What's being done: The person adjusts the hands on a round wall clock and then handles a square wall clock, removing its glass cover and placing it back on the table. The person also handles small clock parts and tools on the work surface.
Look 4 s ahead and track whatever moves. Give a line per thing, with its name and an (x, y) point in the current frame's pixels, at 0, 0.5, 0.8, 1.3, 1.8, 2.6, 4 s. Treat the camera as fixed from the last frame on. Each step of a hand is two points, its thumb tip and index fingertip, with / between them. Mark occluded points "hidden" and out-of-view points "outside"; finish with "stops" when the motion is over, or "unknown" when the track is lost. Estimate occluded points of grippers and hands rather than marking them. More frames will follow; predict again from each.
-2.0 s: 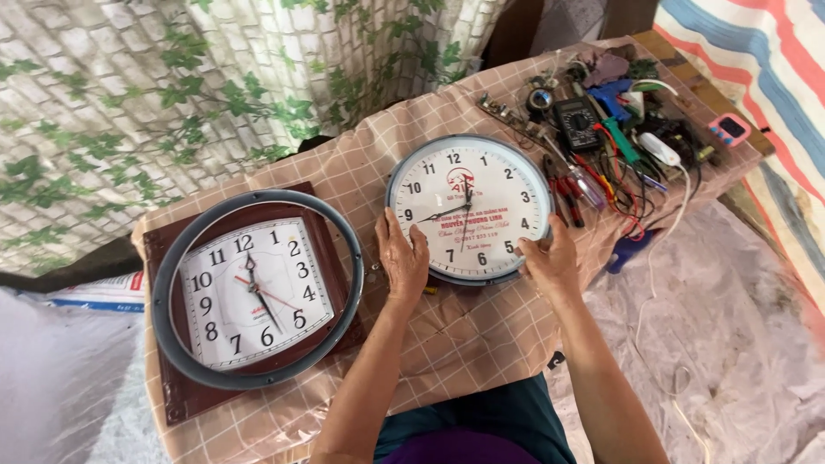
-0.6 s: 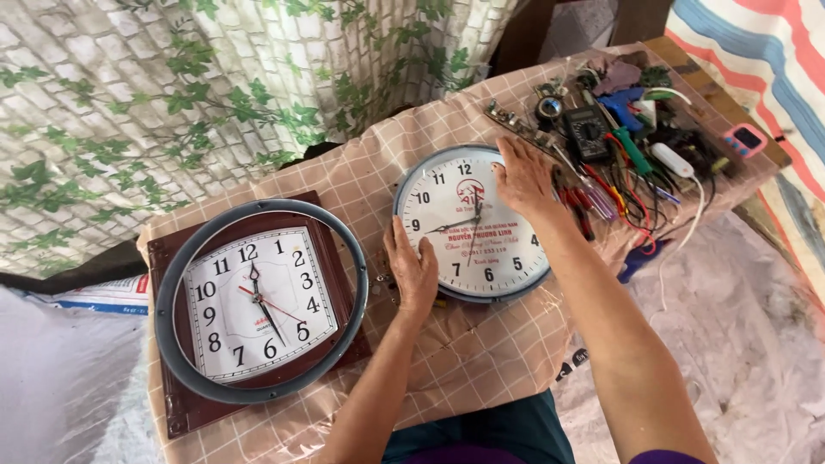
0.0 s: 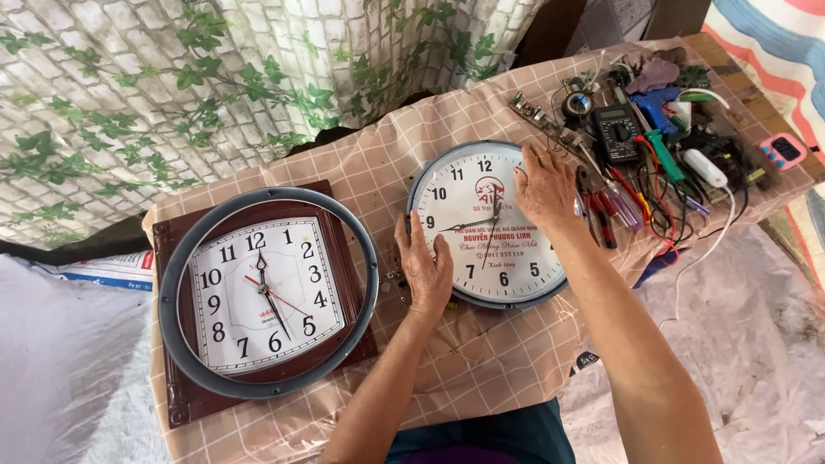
left hand: (437, 239)/(412, 210) (431, 236)/(413, 208) (435, 235)/(414, 208) (432, 235)/(417, 209) (446, 235)/(426, 209) (466, 170)/(454, 149) (446, 153)/(439, 158)
right hand: (515, 171)/(525, 147) (473, 166)/(475, 142) (477, 165)/(478, 142) (546, 182)/(564, 169) (584, 208)/(587, 193) (591, 259)/(595, 243) (583, 255)/(601, 240)

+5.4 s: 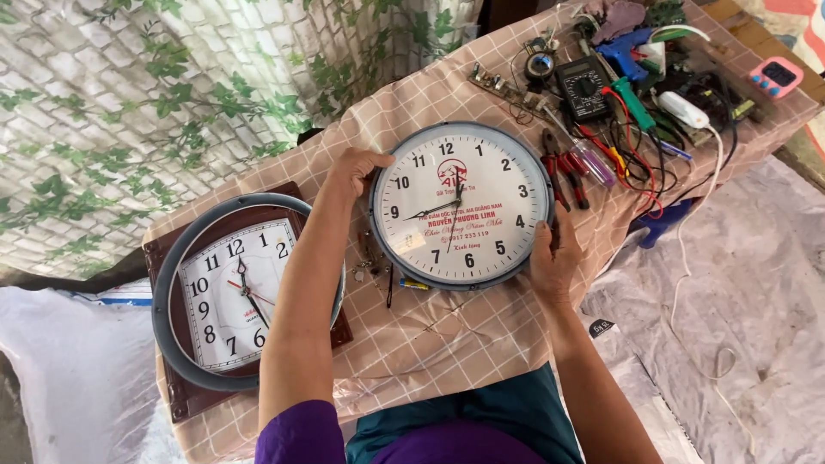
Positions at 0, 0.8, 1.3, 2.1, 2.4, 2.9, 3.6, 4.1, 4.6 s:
left hand: (399, 164)/(391, 165) (397, 156)/(381, 157) (403, 177)/(386, 159) (293, 288)/(275, 257) (344, 324)/(339, 287) (401, 246)/(367, 225) (451, 298)/(371, 223) stops
right hand: (544, 222)/(558, 202) (541, 222)/(556, 201) (551, 225)/(555, 204) (557, 228)/(558, 212) (542, 228)/(553, 210) (542, 230)/(548, 211) (489, 150)/(493, 121) (486, 145)/(486, 131) (489, 144)/(490, 130)

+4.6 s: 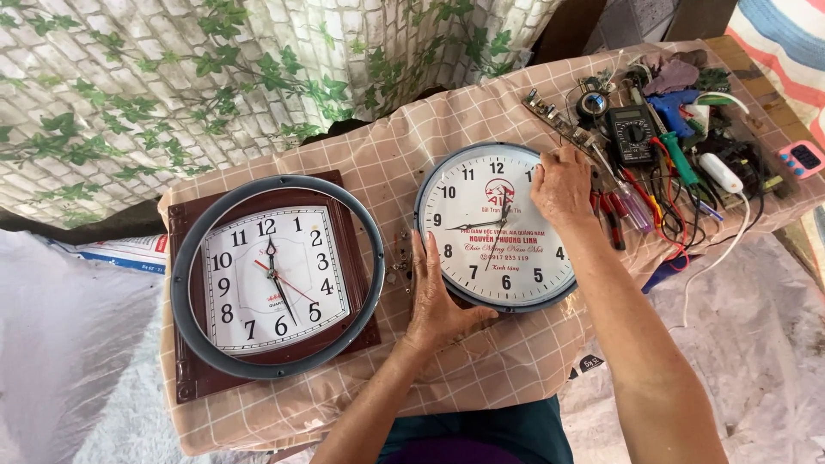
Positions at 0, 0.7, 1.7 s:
left hand: (499, 316)/(426, 229) (498, 320)/(434, 233) (462, 286)/(464, 255)
right hand: (539, 169)/(543, 156) (569, 177)/(569, 167) (526, 272)/(522, 255)

